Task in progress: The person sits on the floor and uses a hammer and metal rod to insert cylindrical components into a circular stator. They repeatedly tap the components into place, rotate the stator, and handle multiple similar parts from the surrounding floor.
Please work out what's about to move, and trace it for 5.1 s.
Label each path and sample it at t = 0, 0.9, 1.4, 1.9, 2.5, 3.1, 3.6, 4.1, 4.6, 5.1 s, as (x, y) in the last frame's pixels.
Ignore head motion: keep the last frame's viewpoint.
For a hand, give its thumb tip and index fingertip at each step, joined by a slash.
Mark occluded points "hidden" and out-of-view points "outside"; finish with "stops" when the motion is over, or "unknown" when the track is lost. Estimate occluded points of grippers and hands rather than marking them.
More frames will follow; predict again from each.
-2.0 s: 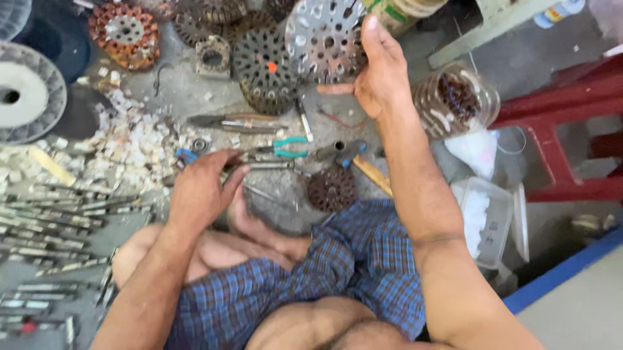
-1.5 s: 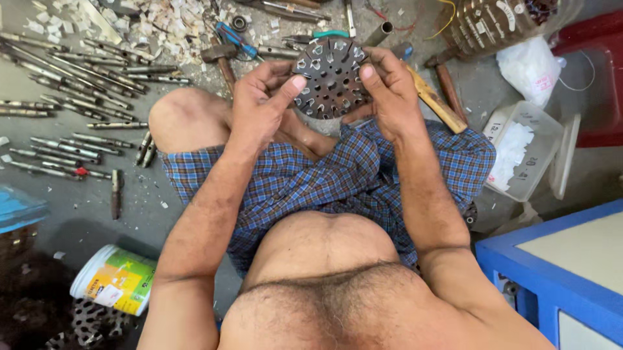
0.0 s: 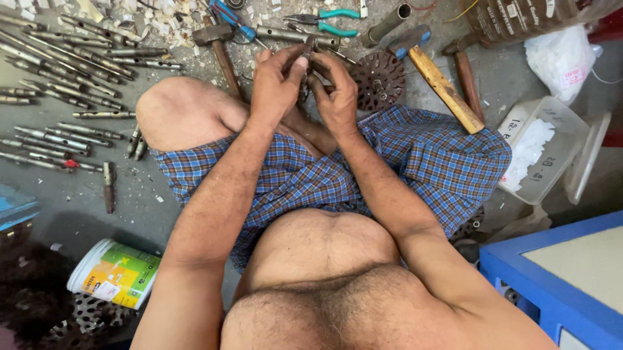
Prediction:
left hand: (303, 64)/(300, 48) (278, 50)/(277, 50) (300, 69)/(299, 59) (298, 70)/(294, 66) (299, 59)/(300, 52) (301, 62)/(297, 60) (302, 63)/(299, 58) (283, 54)/(286, 47) (284, 56)/(284, 56) (308, 63)/(307, 57)
right hand: (311, 80)/(316, 54) (300, 85)/(314, 55) (317, 67)/(316, 59) (317, 80)/(314, 66) (311, 85)/(313, 63) (314, 76)/(317, 68) (305, 86)/(315, 61) (310, 78)/(318, 57) (312, 82)/(315, 65) (318, 69)/(320, 65)

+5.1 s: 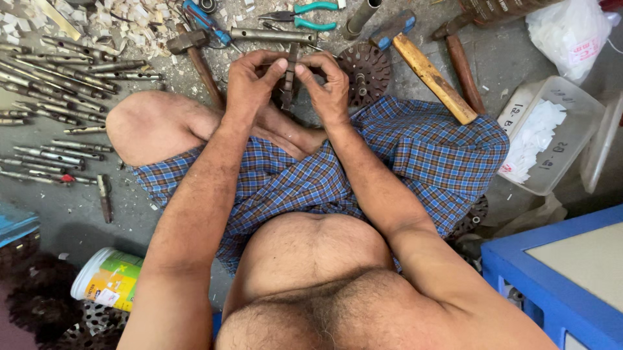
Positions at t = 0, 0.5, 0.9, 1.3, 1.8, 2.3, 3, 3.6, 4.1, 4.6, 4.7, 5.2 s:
round slotted metal stator with white paper inserts: (290, 76) (290, 74) (285, 74) (286, 80) (286, 76) (285, 71) (289, 69) (285, 59) (282, 65) stops
left hand: (285, 63)/(285, 56) (263, 54)/(265, 55) (277, 59)/(280, 45) (281, 62)/(280, 56) (277, 61)/(274, 55) (255, 48)/(257, 47) (282, 67)/(280, 54) (277, 64)/(278, 57) (275, 60)/(277, 51) (268, 54)/(263, 53) (272, 58)/(273, 48) (276, 56)/(277, 45)
right hand: (297, 68)/(299, 63) (297, 74)/(299, 60) (290, 78)/(294, 54) (294, 73)/(295, 66) (296, 72)/(293, 62) (283, 86)/(291, 66) (298, 66)/(297, 60) (289, 73)/(291, 65) (287, 76)/(287, 61) (283, 81)/(294, 51) (283, 82)/(292, 51) (283, 80)/(286, 59)

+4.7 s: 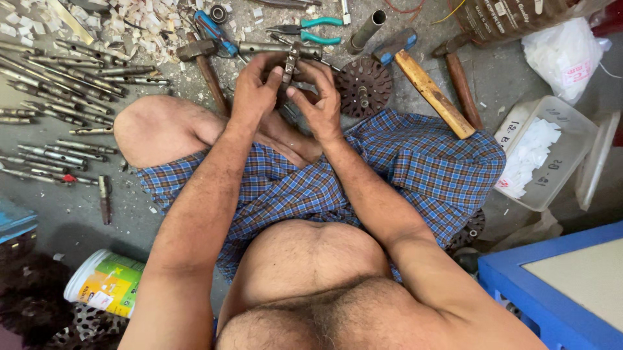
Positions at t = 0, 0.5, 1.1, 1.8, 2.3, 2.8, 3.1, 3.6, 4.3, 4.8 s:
left hand: (279, 68)/(280, 60) (282, 67)/(283, 56) (265, 56)/(263, 56) (280, 73)/(280, 67) (281, 72)/(281, 67) (268, 67)/(264, 61) (279, 75)/(279, 68) (265, 64)/(259, 61) (278, 70)/(277, 65) (279, 73)/(278, 62)

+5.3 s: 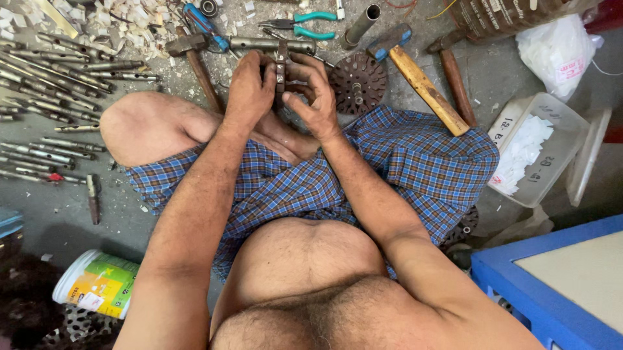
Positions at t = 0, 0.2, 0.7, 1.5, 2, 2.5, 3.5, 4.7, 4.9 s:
left hand: (271, 67)/(266, 63) (266, 63)/(260, 59) (272, 61)/(274, 53) (245, 54)/(250, 54) (271, 67)/(273, 57) (281, 73)/(280, 63) (272, 67)/(268, 64) (257, 59)/(260, 50) (272, 64)/(276, 50)
right hand: (284, 97)/(291, 66) (284, 94)/(295, 58) (281, 101)/(287, 60) (281, 101)/(293, 58) (290, 82)/(292, 61) (297, 81)/(296, 75) (283, 95)/(288, 70) stops

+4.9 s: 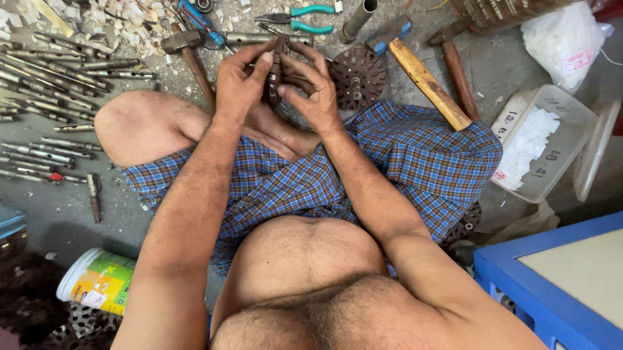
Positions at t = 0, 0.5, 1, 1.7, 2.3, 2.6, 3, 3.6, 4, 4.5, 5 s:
round slotted metal stator with white paper inserts: (276, 70) (279, 64) (279, 68) (283, 71) (281, 73) (283, 68) (282, 65) (281, 67) (284, 58) (281, 60) (287, 60)
left hand: (269, 57)/(273, 42) (270, 55)/(266, 53) (252, 52)/(255, 49) (273, 64)/(276, 53) (272, 68)/(273, 59) (275, 66)/(275, 53) (258, 56)/(258, 46) (269, 60)/(268, 50) (276, 60)/(278, 44) (272, 56)/(269, 52) (281, 64)/(277, 44)
right hand: (278, 91)/(285, 56) (276, 96)/(284, 52) (278, 99)/(283, 59) (291, 70)/(293, 66) (286, 81)/(289, 73) (288, 81)/(290, 62) (288, 82)/(292, 60) (287, 83)/(292, 59) (287, 85)/(292, 51) (285, 85)/(290, 58) (276, 89)/(291, 46)

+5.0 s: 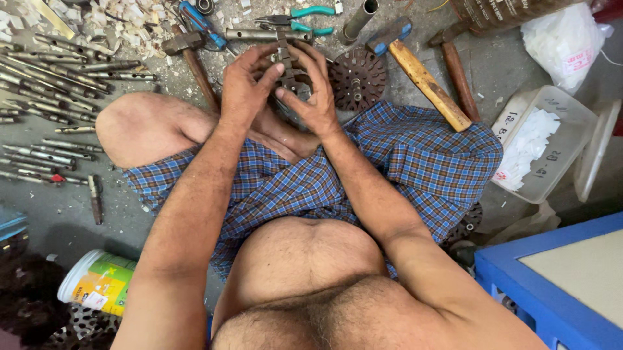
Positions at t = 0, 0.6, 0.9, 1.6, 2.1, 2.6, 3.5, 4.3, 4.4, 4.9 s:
round slotted metal stator with white paper inserts: (286, 64) (282, 67) (282, 62) (284, 65) (283, 65) (277, 63) (277, 69) (276, 65) (274, 65) (279, 61)
left hand: (281, 68)/(276, 48) (272, 63)/(267, 58) (273, 63)/(271, 50) (275, 61)/(272, 55) (275, 67)/(274, 50) (271, 65)/(265, 57) (267, 64)/(270, 49) (255, 52)/(251, 42) (257, 59)/(255, 41) (266, 63)/(265, 55)
right hand: (276, 93)/(291, 50) (277, 96)/(286, 63) (279, 89)/(288, 55) (279, 92)/(291, 58) (278, 92)/(289, 58) (281, 88)/(283, 53) (287, 65)/(290, 61) (281, 78)/(282, 63) (280, 80)/(282, 65) (274, 86)/(284, 59)

